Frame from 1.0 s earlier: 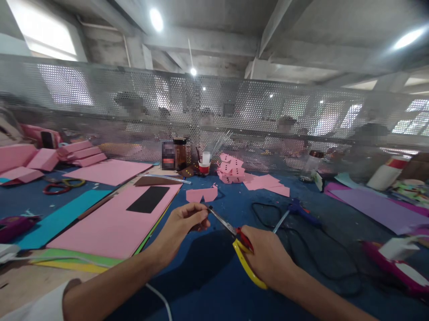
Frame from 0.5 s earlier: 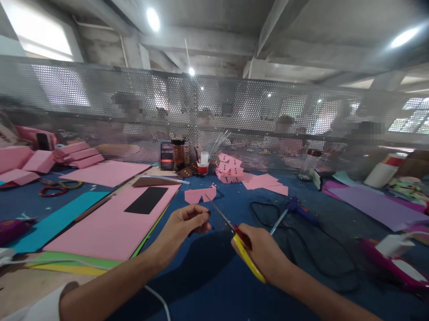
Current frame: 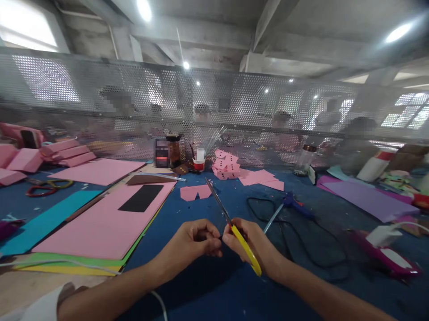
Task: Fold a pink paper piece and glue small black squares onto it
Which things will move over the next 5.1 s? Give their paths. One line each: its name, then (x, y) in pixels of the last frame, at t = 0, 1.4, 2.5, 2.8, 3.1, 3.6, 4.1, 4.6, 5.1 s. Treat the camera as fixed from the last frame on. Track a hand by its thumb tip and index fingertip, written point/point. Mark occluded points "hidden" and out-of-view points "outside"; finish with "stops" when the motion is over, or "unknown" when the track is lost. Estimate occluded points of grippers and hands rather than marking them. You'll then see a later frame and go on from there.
thin black paper strip: (213, 238) (194, 219) (195, 220) (195, 219) (194, 217) stops
left hand: (223, 242)/(219, 239) (203, 208)/(203, 213) (204, 210)/(204, 213) (204, 209)/(204, 214) (203, 208)/(202, 215) (203, 209)/(204, 211) (205, 210)/(206, 214) (205, 210)/(206, 214) (204, 210)/(203, 216)
right hand: (224, 237)/(228, 239) (233, 239)/(239, 240) (236, 239)/(242, 240) (237, 238)/(242, 240) (236, 237)/(237, 234) (233, 237)/(239, 237) (234, 238)/(240, 239) stops

